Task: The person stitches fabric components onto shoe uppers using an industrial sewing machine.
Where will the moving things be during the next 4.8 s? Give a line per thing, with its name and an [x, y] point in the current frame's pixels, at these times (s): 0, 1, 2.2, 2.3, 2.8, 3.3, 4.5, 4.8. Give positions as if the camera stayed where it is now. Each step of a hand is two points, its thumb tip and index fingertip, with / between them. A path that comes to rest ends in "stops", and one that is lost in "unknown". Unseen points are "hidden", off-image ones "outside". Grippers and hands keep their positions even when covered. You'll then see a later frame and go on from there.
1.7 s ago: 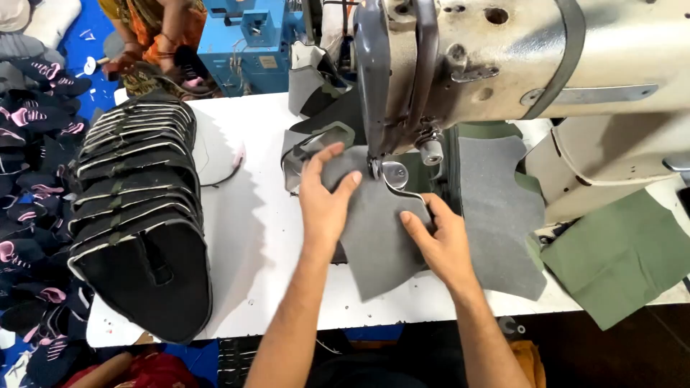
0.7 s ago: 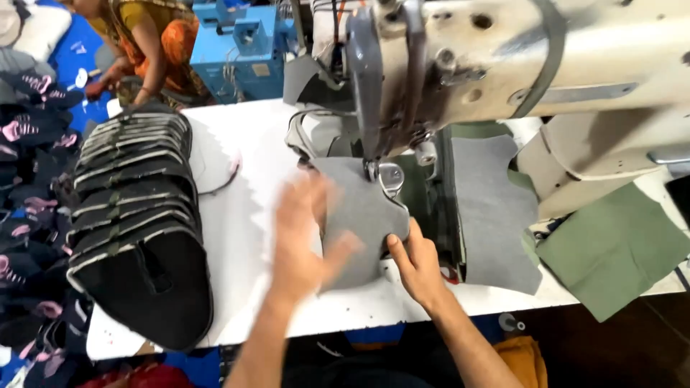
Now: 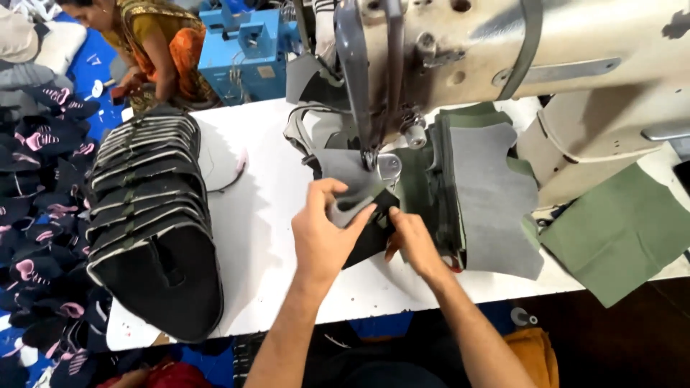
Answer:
black shoe upper with grey lining: [356, 205] [345, 177] [307, 190] [307, 191] [307, 193] [309, 184] [315, 190] [319, 199]
left hand: [368, 209]/[342, 195] [334, 184]/[348, 169] [312, 207]/[316, 191] [313, 208]/[316, 192] [315, 222]/[320, 202] [320, 213]/[324, 193] [325, 219]/[317, 189] [318, 232]/[317, 204]
right hand: [396, 210]/[392, 241] [368, 194]/[349, 208] [364, 190]/[353, 214] [364, 188]/[349, 212] [362, 186]/[345, 208] [344, 201]/[339, 192] [335, 226]/[337, 209] [346, 239]/[353, 223]

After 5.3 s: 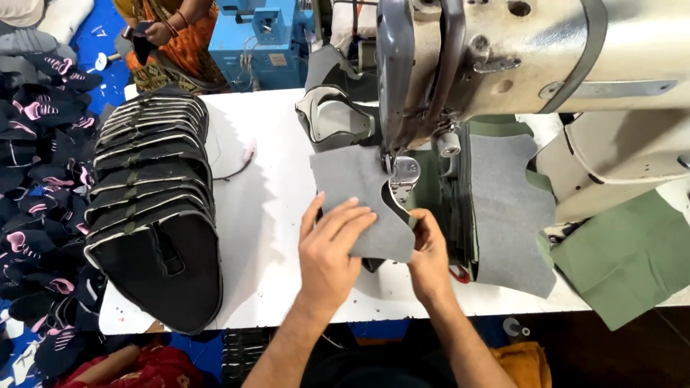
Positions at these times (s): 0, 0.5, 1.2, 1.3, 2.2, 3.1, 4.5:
black shoe upper with grey lining: [360, 203] [363, 199] [382, 165] [385, 164] [383, 167] [373, 165] [373, 185]
left hand: [353, 235]/[371, 216] [390, 239]/[402, 218] [395, 206]/[395, 182] [387, 200]/[390, 178] [388, 201]/[389, 180] [377, 208]/[387, 189] [389, 182]/[384, 175]
right hand: [387, 238]/[401, 219] [413, 225]/[418, 202] [399, 209]/[408, 187] [392, 209]/[404, 187] [377, 232]/[374, 219] [380, 224]/[374, 213] [390, 199]/[380, 196]

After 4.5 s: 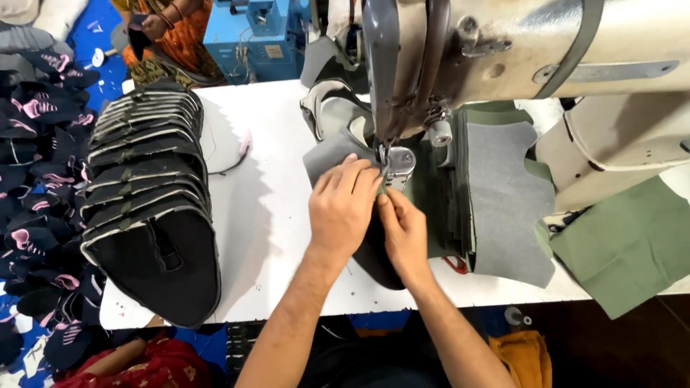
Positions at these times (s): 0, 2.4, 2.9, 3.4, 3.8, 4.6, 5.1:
black shoe upper with grey lining: [350, 189] [385, 163] [351, 130] [323, 60] stops
black shoe upper with green trim: [156, 265] [156, 265] [156, 265] [162, 268] [265, 253] [305, 246] [311, 198]
grey fabric lining piece: [509, 203] [509, 203] [509, 203] [509, 203] [480, 193] [372, 326] [329, 273]
left hand: [378, 179]/[373, 172] [378, 167]/[358, 147] [362, 153]/[357, 158] [189, 294]/[145, 313] [283, 321]/[290, 292] [348, 305]/[344, 295] [304, 266]/[301, 257]

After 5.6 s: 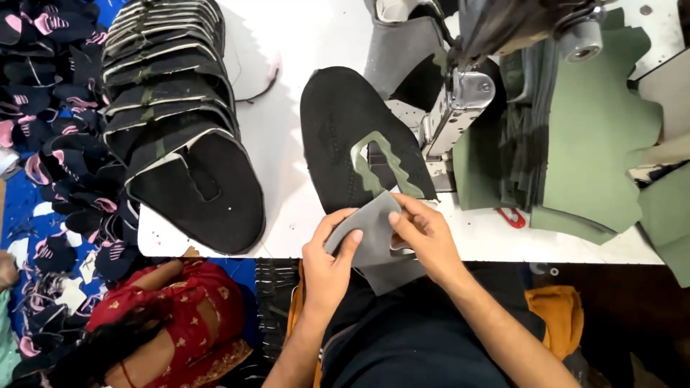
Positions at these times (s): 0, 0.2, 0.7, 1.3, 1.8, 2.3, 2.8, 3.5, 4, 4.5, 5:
black shoe upper with green trim: [361, 149] [363, 152] [397, 114] [446, 37] [431, 43] [426, 43] [421, 43] [416, 46] [402, 101] [405, 91] [383, 145]
grey fabric lining piece: [375, 241] [376, 245] [423, 226] [448, 204] [415, 196] [414, 199] [412, 198] [422, 186] [458, 210] [477, 199] [445, 134]
left hand: [359, 229]/[353, 214] [365, 234]/[358, 218] [408, 212]/[406, 175] [432, 146]/[445, 93] [407, 139]/[419, 119] [409, 138]/[422, 111] [406, 138]/[419, 109] [416, 137]/[420, 108] [431, 166]/[415, 132] [437, 127]/[414, 94] [464, 231]/[481, 174]
right hand: [393, 216]/[383, 200] [391, 212]/[382, 205] [441, 182]/[445, 160] [478, 130]/[503, 89] unknown

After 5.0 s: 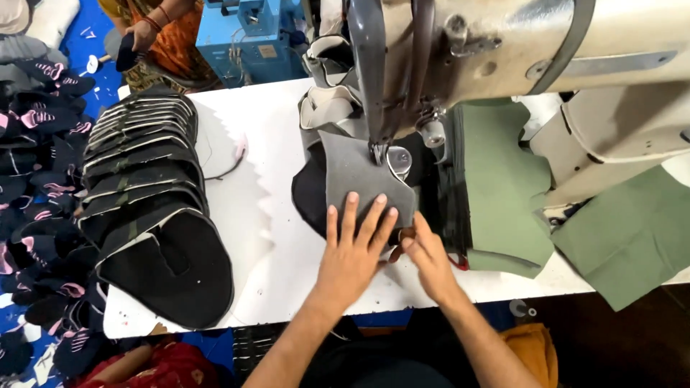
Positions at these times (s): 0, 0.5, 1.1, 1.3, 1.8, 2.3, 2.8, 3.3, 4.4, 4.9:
black shoe upper with green trim: [315, 194] [326, 197] [316, 195] [311, 188] [325, 194] [321, 189] [311, 227] [339, 227] [343, 230] [328, 230]
grey fabric lining piece: [361, 183] [364, 181] [366, 185] [360, 175] [352, 152] [348, 149] [343, 179] [342, 162] [353, 212] [362, 197]
left hand: [390, 258]/[390, 211] [380, 213]/[367, 195] [372, 235]/[393, 212] [354, 217]/[376, 200] [339, 175]/[356, 163] [339, 172]/[354, 161] [338, 208]/[359, 185] [335, 187]/[362, 169] [353, 256]/[367, 229] [386, 231]/[393, 209]
right hand: [405, 241]/[401, 209] [422, 207]/[409, 235] [391, 226]/[379, 230] [378, 215]/[367, 223] [369, 187]/[351, 195] [362, 178]/[344, 187] [379, 189]/[368, 206] [358, 203]/[356, 185] [395, 240]/[407, 216] [409, 215]/[411, 193]

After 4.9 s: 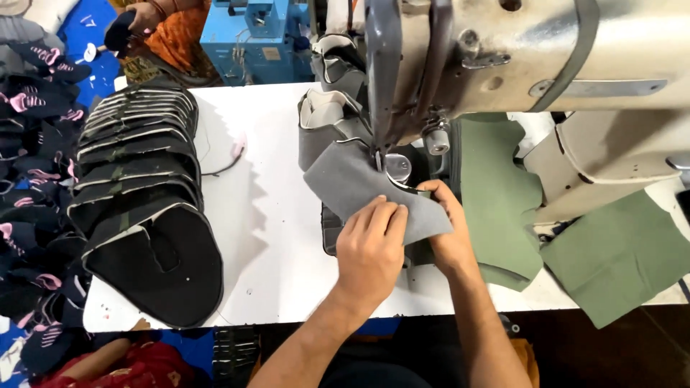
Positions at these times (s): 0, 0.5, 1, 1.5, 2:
black shoe upper with green trim: [334, 226] [328, 214] [354, 231] [330, 195] [332, 210]
grey fabric lining piece: [369, 194] [363, 170] [360, 159] [354, 154] [345, 132]
left hand: [393, 229]/[402, 207] [380, 206]/[383, 184] [378, 194]/[377, 175] [371, 191]/[376, 177] [379, 171]/[374, 165]
right hand: [414, 215]/[417, 193] [387, 212]/[393, 200] [372, 218]/[364, 219] [367, 202]/[359, 207] [365, 186]/[351, 188]

